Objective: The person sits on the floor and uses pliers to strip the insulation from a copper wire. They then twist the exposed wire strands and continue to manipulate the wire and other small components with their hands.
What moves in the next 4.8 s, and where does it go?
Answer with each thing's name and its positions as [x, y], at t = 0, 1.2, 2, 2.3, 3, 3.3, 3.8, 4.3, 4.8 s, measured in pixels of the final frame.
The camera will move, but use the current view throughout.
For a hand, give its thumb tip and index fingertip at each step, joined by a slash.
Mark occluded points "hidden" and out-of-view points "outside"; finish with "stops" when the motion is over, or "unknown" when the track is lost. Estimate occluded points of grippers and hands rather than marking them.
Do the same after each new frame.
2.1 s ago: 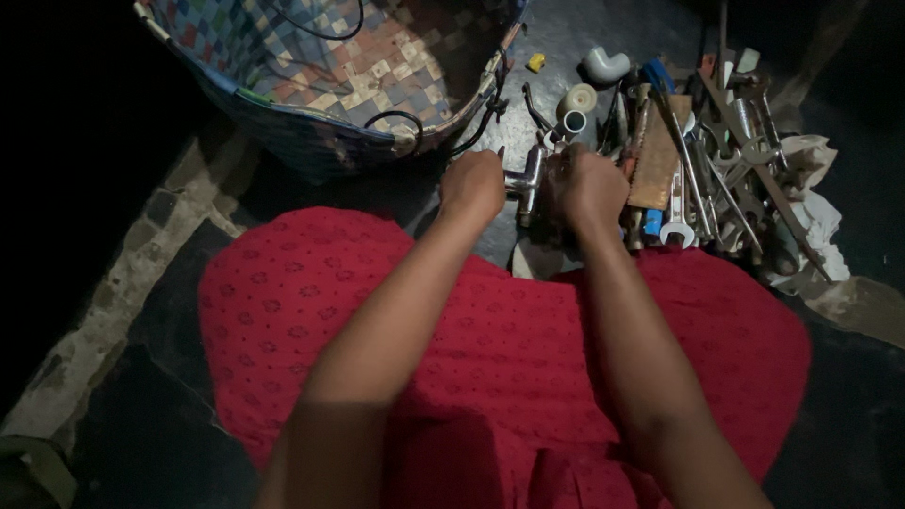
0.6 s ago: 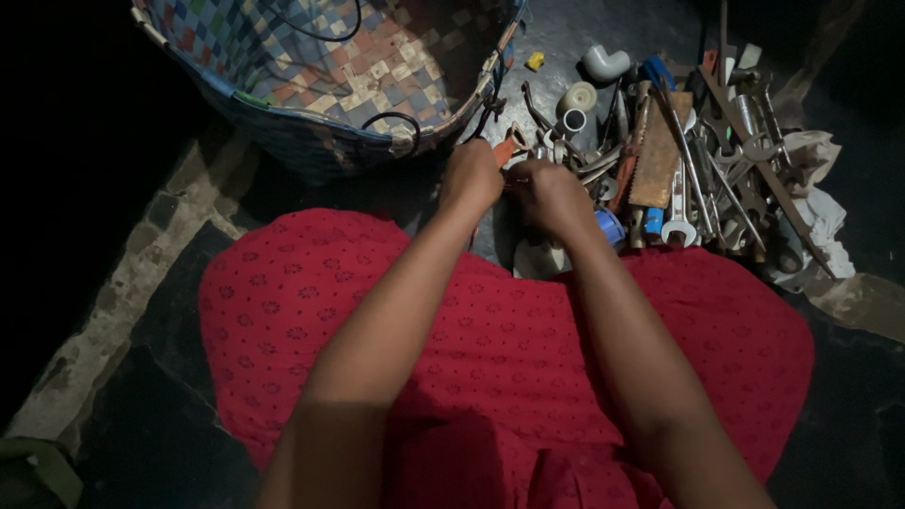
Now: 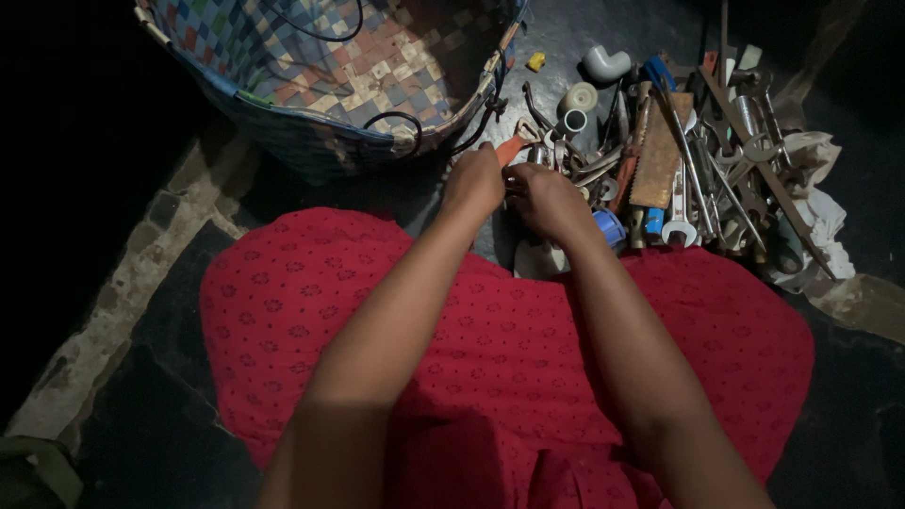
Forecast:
chrome tap: hidden [536, 162] [526, 161] [527, 158] [508, 154] stops
orange-handled bottle opener: [511, 147] [493, 141] [496, 140] [497, 143] [494, 135] stops
left hand: [489, 168]/[489, 156] [489, 192]/[492, 152] [497, 193]/[494, 193] [495, 194]/[494, 192] [484, 184]/[477, 173] [484, 189]/[474, 169] [487, 178]/[475, 153] [486, 183]/[472, 144] [485, 188]/[472, 144]
right hand: [515, 204]/[507, 174] [517, 193]/[500, 175] [524, 186]/[520, 140] [531, 180]/[534, 131] [530, 186]/[519, 139] [526, 184]/[522, 141] [539, 166]/[544, 123] [536, 194]/[520, 126] [530, 184]/[515, 136]

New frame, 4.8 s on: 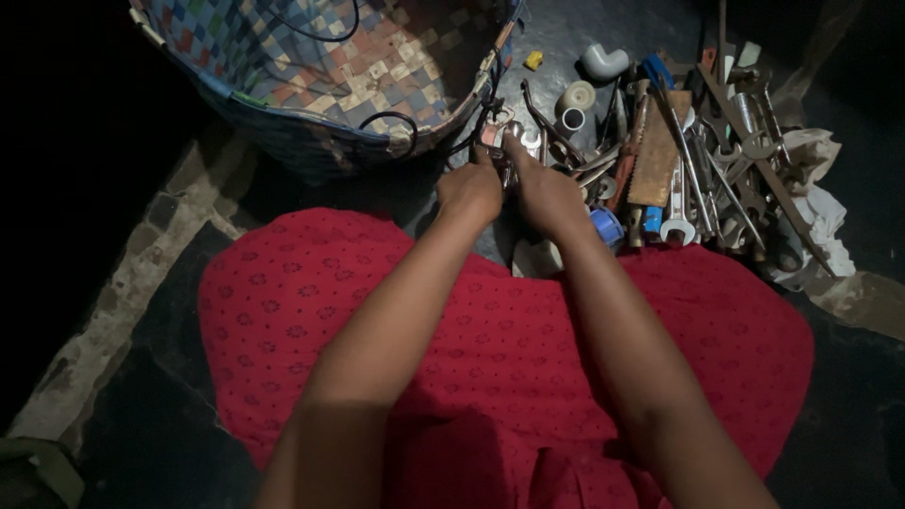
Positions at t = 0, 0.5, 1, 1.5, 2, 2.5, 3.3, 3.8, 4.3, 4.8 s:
chrome tap: [506, 153] [507, 152] [510, 153] [513, 130] [513, 130] [513, 130] [513, 130] [513, 130] [513, 130] hidden
left hand: [483, 186]/[470, 142] [482, 183]/[471, 142] [487, 180]/[472, 150] [538, 126]/[550, 154] [535, 110]/[560, 148] [538, 115]/[565, 144] [541, 114]/[564, 144] [538, 115]/[566, 147] [537, 118]/[561, 144] [520, 122]/[517, 136]
right hand: [528, 182]/[512, 133] [541, 167]/[523, 122] [573, 143]/[563, 110] [610, 101]/[561, 118] [653, 95]/[580, 104] [681, 98]/[588, 94] [698, 103]/[600, 87] [692, 101]/[598, 96] [694, 95]/[598, 93] [732, 104]/[652, 104]

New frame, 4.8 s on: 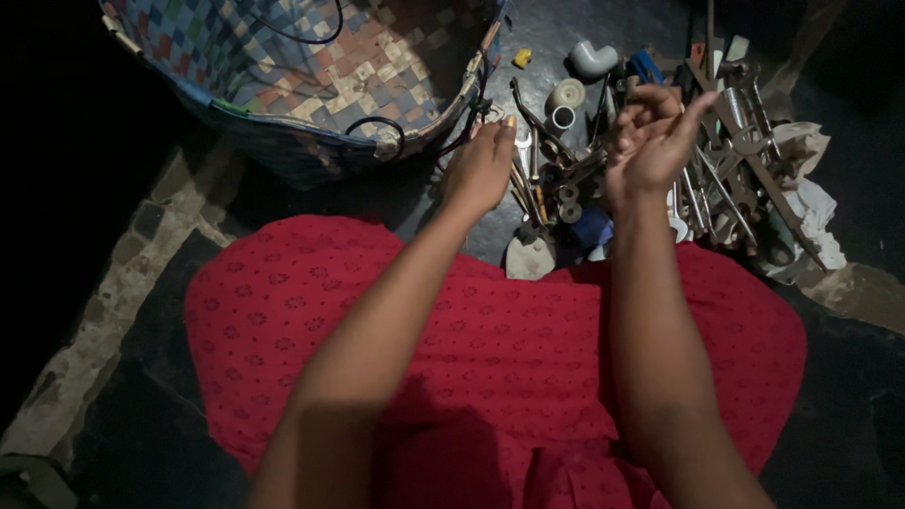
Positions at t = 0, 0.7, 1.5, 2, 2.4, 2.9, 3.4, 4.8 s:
left hand: [508, 124]/[506, 137] [514, 127]/[508, 142] [514, 130]/[507, 138] [514, 129]/[508, 137] [515, 131]/[507, 142] [517, 132]/[509, 141] [518, 136]/[509, 143] [526, 156]/[526, 178]
right hand: [718, 102]/[639, 103] [534, 159]/[537, 147] [523, 189]/[527, 186] [524, 190]/[528, 183] [523, 188]/[529, 185] [528, 184]/[530, 184] [530, 179]/[531, 182] [569, 147]/[561, 144]

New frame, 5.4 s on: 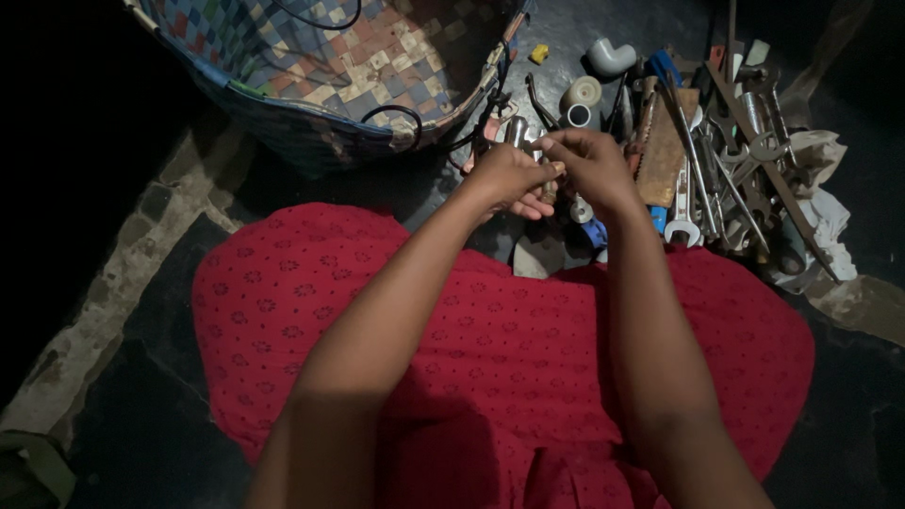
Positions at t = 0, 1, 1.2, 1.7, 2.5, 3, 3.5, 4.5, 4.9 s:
left hand: [559, 167]/[550, 189] [550, 165]/[541, 164] [552, 165]/[537, 159] [556, 166]/[539, 157] [538, 155]/[517, 142] [538, 154]/[513, 138] [536, 156]/[513, 138] [519, 157]/[509, 144] [516, 159]/[506, 146]
right hand: [545, 143]/[538, 144] [540, 166]/[535, 166] [539, 171]/[534, 171] [537, 172]/[533, 176] [586, 120]/[584, 110] [563, 139]/[565, 124] [569, 146]/[566, 120] [586, 152]/[587, 133] [540, 190]/[544, 189]

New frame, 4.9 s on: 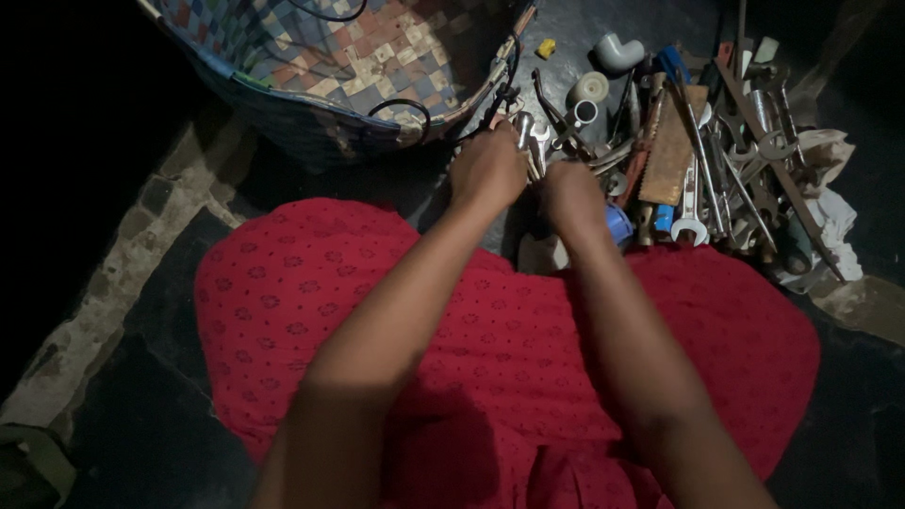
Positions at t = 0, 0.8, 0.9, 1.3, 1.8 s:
right hand: [543, 186]/[548, 185] [541, 185]/[546, 186] [542, 183]/[547, 183] [540, 196]/[540, 186] [532, 177]/[539, 162]

